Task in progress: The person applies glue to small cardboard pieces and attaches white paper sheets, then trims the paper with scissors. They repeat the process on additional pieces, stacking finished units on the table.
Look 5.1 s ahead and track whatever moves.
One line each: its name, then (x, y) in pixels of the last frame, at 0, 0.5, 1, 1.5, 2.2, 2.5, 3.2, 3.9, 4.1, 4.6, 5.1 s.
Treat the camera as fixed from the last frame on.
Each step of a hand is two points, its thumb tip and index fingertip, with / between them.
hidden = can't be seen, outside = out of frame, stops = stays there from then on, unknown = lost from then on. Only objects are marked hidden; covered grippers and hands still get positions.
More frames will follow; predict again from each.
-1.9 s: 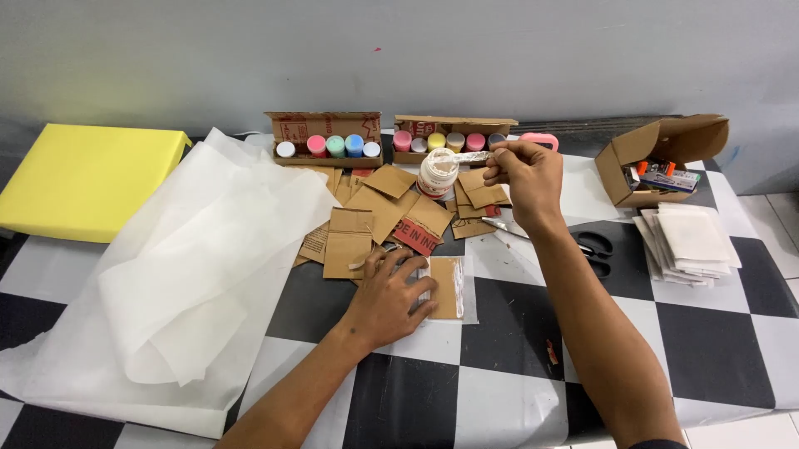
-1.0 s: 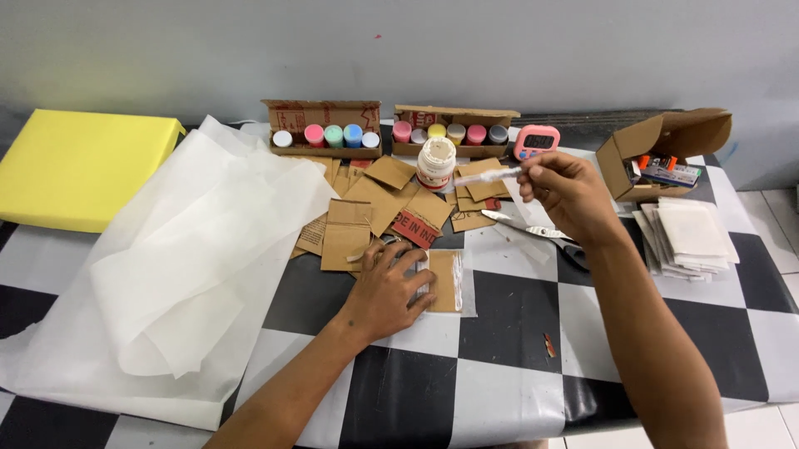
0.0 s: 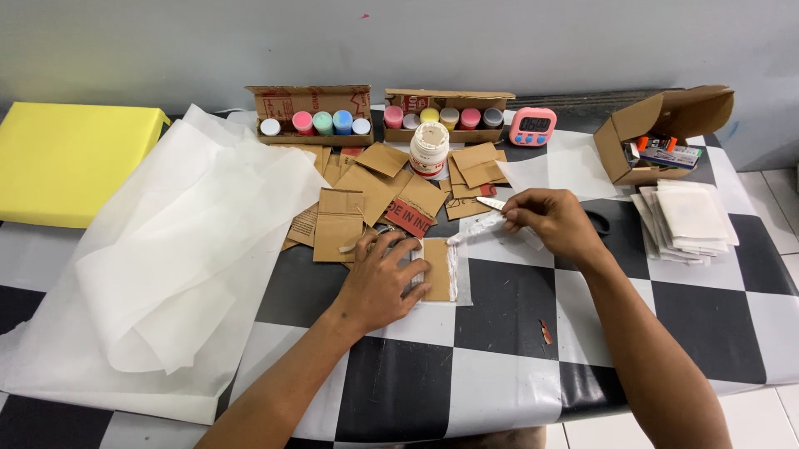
glue applicator stick: (479, 227) (480, 222) (456, 118) (453, 125) (461, 126) (463, 123) (481, 209) (476, 223) (478, 224) (480, 145) (428, 129)
right hand: (510, 214)/(502, 210) (512, 209)/(504, 203) (482, 103)/(481, 97) (478, 116)/(481, 111) (490, 112)/(496, 109) (493, 110)/(499, 107) (492, 187)/(488, 179) (497, 198)/(494, 202) (502, 195)/(499, 199) (517, 138)/(512, 143) (472, 125)/(464, 103)

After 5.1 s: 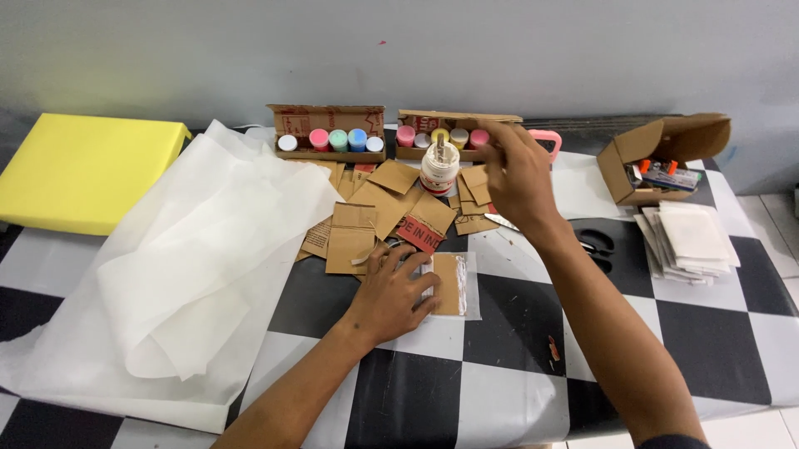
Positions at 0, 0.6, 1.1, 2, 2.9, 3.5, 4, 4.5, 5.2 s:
left hand: (436, 298)/(436, 284) (437, 297)/(434, 283) (439, 298)/(436, 283) (431, 296)/(435, 282) (431, 301)/(424, 283) (431, 305)/(430, 276) (431, 304)/(428, 284) (433, 311)/(427, 271) (436, 311)/(419, 283)
right hand: (485, 144)/(478, 124) (472, 257)/(475, 263) (463, 261)/(466, 273) (460, 294)/(459, 274) (462, 305)/(462, 284) (461, 306)/(461, 274) (460, 304)/(459, 277) (462, 307)/(464, 288) (461, 291)/(461, 289)

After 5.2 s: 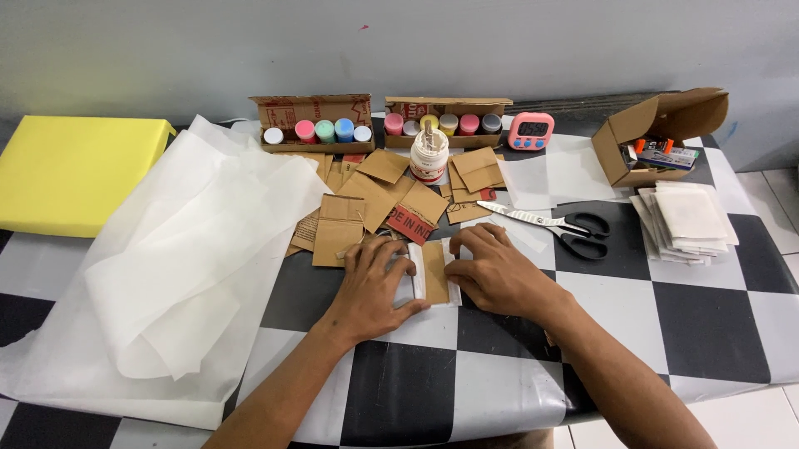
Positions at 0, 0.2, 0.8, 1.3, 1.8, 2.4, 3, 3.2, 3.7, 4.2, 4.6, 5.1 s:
cardboard piece wrapped in white paper: (434, 272) (435, 272) (435, 271) (437, 270) (442, 264) (428, 262) (421, 247) (418, 248) (575, 164) (684, 199) (697, 212) (697, 212)
left hand: (427, 303)/(410, 275) (399, 284)/(405, 268) (413, 283)/(406, 276) (414, 287)/(410, 278) (416, 289)/(415, 275) (381, 246)/(405, 245) (418, 272)/(412, 254) (426, 277)/(414, 258) (416, 275)/(415, 263) (378, 253)/(392, 258) (338, 236)/(344, 263) (298, 227)/(288, 206)
right hand: (452, 282)/(453, 280) (455, 281)/(455, 278) (458, 281)/(470, 273) (459, 264)/(465, 269) (458, 258)/(459, 255) (459, 256)/(451, 263) (439, 269)/(432, 246) (421, 292)/(426, 253) (563, 205)/(578, 172) (659, 193)/(698, 180) (477, 219)/(480, 218) (469, 222)/(469, 204)

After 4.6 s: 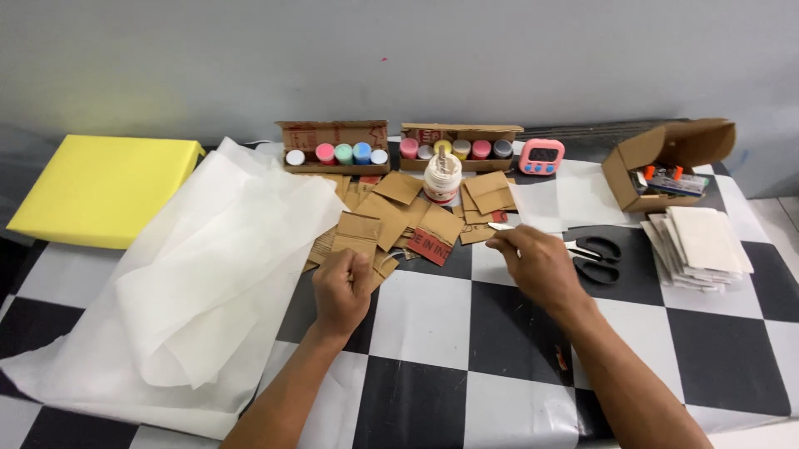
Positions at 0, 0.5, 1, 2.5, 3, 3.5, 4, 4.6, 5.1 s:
small white paper sheet: (549, 205) (549, 205) (552, 203) (462, 287) stops
brown cardboard piece with plain red strip: (382, 217) (382, 217) (382, 217) (382, 217) (389, 217) (390, 213) (433, 242) (480, 273) (464, 305)
left hand: (355, 252)/(359, 279) (316, 242)/(307, 223) (305, 228)/(306, 215) (366, 251)/(366, 231) (393, 244)/(378, 198) (398, 232)/(377, 176) (453, 265)/(437, 222) (428, 268)/(449, 240) (423, 279)/(447, 272)
right hand: (489, 238)/(492, 238) (481, 241)/(481, 223) (570, 203)/(573, 192) (480, 277)/(453, 268) (526, 227)/(508, 229) (518, 233)/(503, 226) (508, 234)/(497, 236) (484, 305)/(482, 261) (476, 309)/(471, 281)

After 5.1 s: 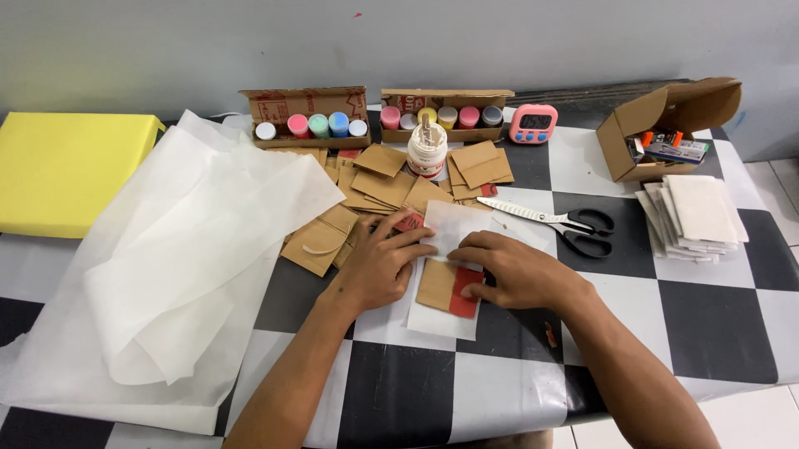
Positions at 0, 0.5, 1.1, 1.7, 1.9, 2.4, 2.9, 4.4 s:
small white paper sheet: (448, 268) (447, 267) (448, 267) (448, 267) (448, 267) (446, 266) (446, 265) (452, 222)
brown cardboard piece with plain red strip: (449, 288) (446, 296) (447, 295) (445, 297) (446, 297) (446, 298) (447, 298) (445, 250)
left hand: (407, 261)/(432, 253) (416, 266)/(433, 253) (413, 265)/(434, 254) (416, 272)/(433, 252) (419, 270)/(436, 247) (425, 261)/(415, 252) (431, 256)/(427, 257) (423, 244)/(397, 195)
right hand: (462, 292)/(456, 262) (455, 302)/(446, 272) (456, 302)/(445, 270) (457, 304)/(446, 272) (456, 305)/(445, 272) (459, 305)/(456, 274) (461, 303)/(461, 277) (456, 242)/(453, 238)

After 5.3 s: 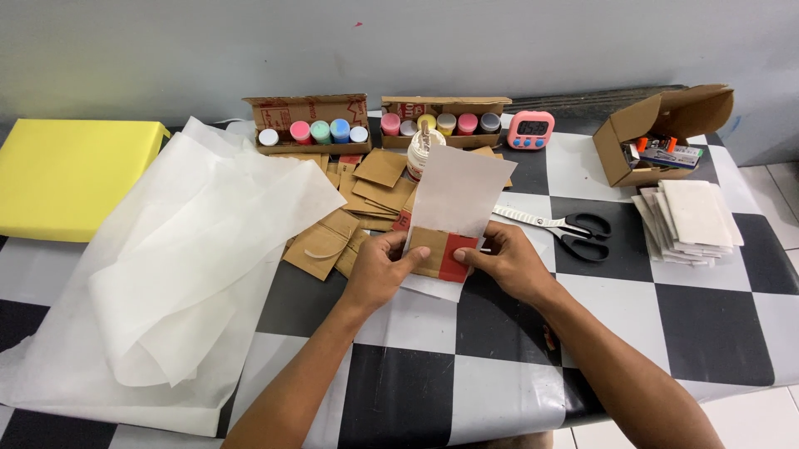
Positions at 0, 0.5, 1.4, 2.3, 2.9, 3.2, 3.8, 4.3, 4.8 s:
small white paper sheet: (452, 218) (453, 218) (463, 215) (475, 206) (424, 190) (416, 197) (406, 199) (354, 170) (384, 190)
brown cardboard piece with plain red strip: (442, 254) (442, 254) (439, 251) (439, 237) (396, 217) (389, 217) (371, 213) (329, 194) (360, 207)
black-handled scissors: (553, 224) (553, 224) (553, 224) (553, 224) (553, 225) (552, 224) (544, 232) (458, 270) (445, 260)
left hand: (436, 247)/(433, 248) (435, 246)/(429, 253) (423, 236)/(422, 245) (441, 250)/(435, 234) (388, 219)/(391, 217) (383, 217)/(383, 205) (366, 218)/(364, 216) (327, 203)/(318, 171) (357, 217)/(353, 186)
right hand: (448, 251)/(447, 239) (447, 257)/(446, 241) (449, 258)/(452, 250) (444, 244)/(448, 237) (608, 241)/(572, 212) (602, 247)/(560, 214) (572, 258)/(555, 233) (472, 297)/(458, 302) (460, 283)/(435, 290)

